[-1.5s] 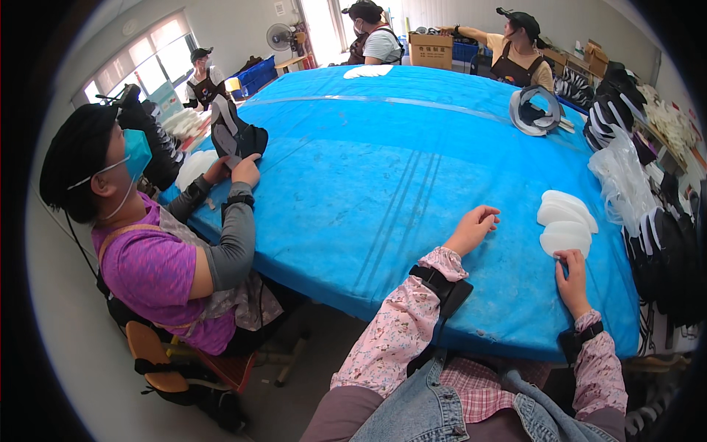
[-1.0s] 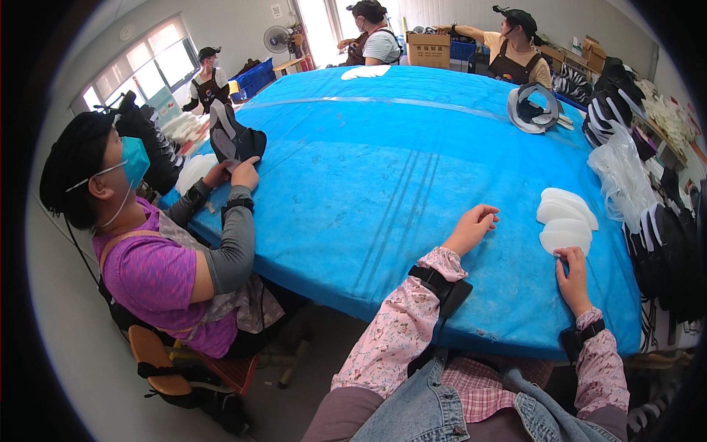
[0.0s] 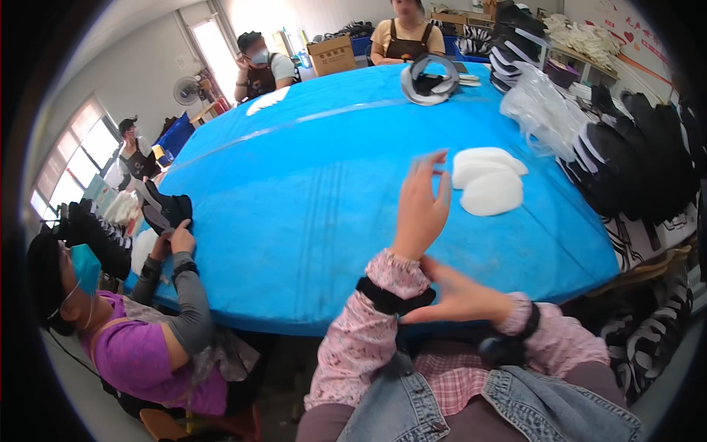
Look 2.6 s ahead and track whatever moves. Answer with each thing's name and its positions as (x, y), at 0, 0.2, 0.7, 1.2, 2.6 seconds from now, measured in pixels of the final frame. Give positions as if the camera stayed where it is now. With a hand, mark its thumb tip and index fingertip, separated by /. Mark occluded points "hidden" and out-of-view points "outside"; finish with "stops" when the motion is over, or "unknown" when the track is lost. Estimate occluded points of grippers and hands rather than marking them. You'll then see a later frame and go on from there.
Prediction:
black strap-mounted camera with cable: (407, 306) (438, 307) (549, 289) (452, 220) (406, 298)
left hand: (444, 172)/(442, 154) (470, 164)/(478, 147) (459, 312)/(490, 281) (388, 229)/(398, 238) (631, 301)/(620, 300)
right hand: (408, 320)/(395, 256) (412, 318)/(400, 280) (493, 292)/(480, 275) (501, 213)/(497, 186) (626, 281)/(631, 268)

